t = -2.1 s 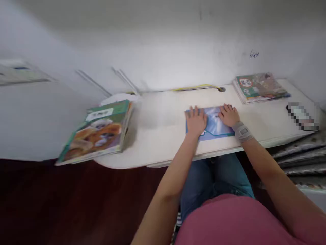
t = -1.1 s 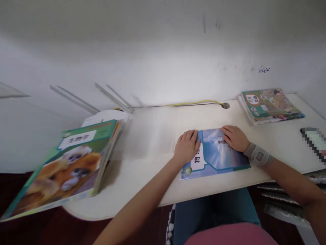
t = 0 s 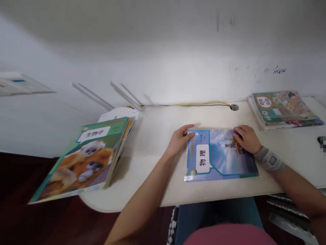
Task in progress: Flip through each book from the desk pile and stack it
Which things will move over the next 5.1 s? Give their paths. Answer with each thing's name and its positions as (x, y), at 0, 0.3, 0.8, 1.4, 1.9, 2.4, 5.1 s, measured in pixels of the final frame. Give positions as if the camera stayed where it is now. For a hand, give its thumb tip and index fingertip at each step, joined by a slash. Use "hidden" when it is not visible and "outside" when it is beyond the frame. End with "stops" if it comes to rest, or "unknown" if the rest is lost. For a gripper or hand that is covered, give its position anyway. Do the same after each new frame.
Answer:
left hand: (196, 134)/(194, 127) (195, 135)/(194, 134) (191, 134)/(190, 135) (194, 134)/(192, 130) (223, 142)/(219, 131) (210, 136)/(205, 131) unknown
right hand: (234, 135)/(233, 130) (241, 132)/(239, 133) (247, 133)/(246, 134) (240, 127)/(243, 133) (240, 129)/(241, 123) (237, 142)/(236, 131) (241, 138)/(237, 134)

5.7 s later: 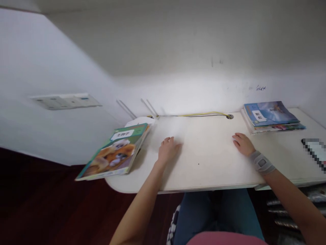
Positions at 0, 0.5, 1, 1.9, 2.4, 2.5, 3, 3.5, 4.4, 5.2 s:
green biology textbook with monkeys: (115, 150) (115, 150) (115, 150) (115, 150) (118, 150) (118, 150) (117, 154) (118, 118) (203, 154) (195, 156)
clear plastic book cover: (171, 133) (169, 139) (215, 120) (209, 153) (210, 156) stops
left hand: (179, 144)/(174, 138) (170, 140)/(169, 141) (202, 133)/(208, 131) (178, 164)/(180, 159) (134, 155)/(129, 150) (132, 157)/(129, 153) (133, 155)/(134, 155) (100, 142)/(100, 139) (185, 157)/(187, 149) (177, 164)/(173, 157)

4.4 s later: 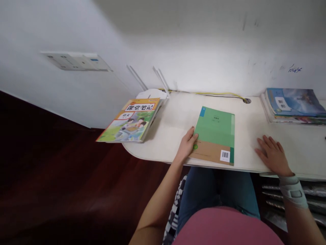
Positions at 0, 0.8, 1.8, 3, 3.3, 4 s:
green biology textbook with monkeys: (214, 135) (205, 135) (209, 134) (212, 135) stops
left hand: (197, 135)/(199, 128) (189, 141)/(185, 133) (237, 155)/(238, 140) (227, 159)/(237, 146) (234, 160)/(242, 150) (246, 161)/(247, 151)
right hand: (258, 150)/(259, 139) (258, 150)/(259, 140) (258, 149)/(259, 139) (242, 145)/(240, 153) (248, 162)/(249, 150) (250, 165)/(253, 149)

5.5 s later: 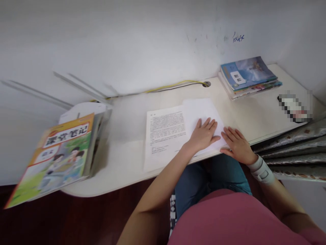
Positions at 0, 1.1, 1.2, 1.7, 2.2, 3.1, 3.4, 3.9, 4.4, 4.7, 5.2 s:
green biology textbook with monkeys: (183, 133) (185, 133) (185, 133) (186, 133) (189, 132) (190, 131) (191, 131) (191, 131) (190, 130) (193, 131) (191, 133)
left hand: (218, 136)/(216, 123) (208, 134)/(202, 124) (208, 133)/(201, 123) (210, 133)/(205, 123) (213, 132)/(208, 123) (216, 129)/(213, 120) (222, 134)/(215, 121) (224, 133)/(218, 116) (223, 132)/(216, 115) (178, 134)/(166, 125) (165, 140)/(153, 131)
right hand: (220, 151)/(221, 134) (225, 130)/(226, 116) stops

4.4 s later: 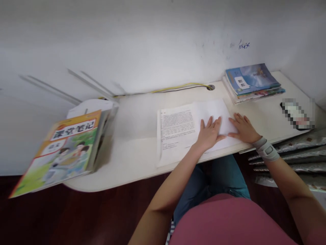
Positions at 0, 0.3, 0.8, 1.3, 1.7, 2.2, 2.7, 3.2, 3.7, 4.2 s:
green biology textbook with monkeys: (194, 131) (196, 132) (194, 134) (193, 135) (196, 134) (198, 134) (200, 135) (195, 134) (191, 131) (224, 123)
left hand: (225, 135)/(219, 118) (181, 135)/(170, 125) (168, 140)/(157, 130) (166, 139)/(156, 130) (165, 139)/(159, 132) (166, 140)/(163, 133) (165, 140)/(163, 134) (162, 138)/(163, 135) (165, 132)/(167, 132) (210, 120)/(212, 115)
right hand: (227, 134)/(229, 119) (229, 133)/(230, 120) (206, 143)/(207, 131) (208, 143)/(210, 131) (210, 142)/(212, 131) (213, 142)/(214, 130) (216, 140)/(215, 130) (199, 149)/(198, 137) (198, 149)/(197, 137) unknown

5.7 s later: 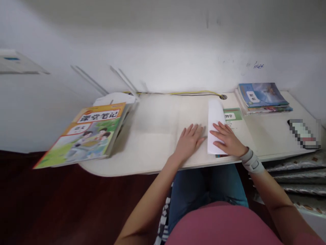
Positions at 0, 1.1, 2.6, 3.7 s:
green biology textbook with monkeys: (230, 131) (219, 133) (217, 135) (215, 135)
clear plastic book cover: (186, 131) (173, 135) (177, 136) (171, 139)
left hand: (203, 140)/(202, 129) (191, 139)/(193, 131) (195, 145)/(195, 136) (166, 146)/(160, 136)
right hand: (215, 142)/(210, 132) (205, 141)/(203, 133) (210, 146)/(208, 136) (201, 161)/(202, 140)

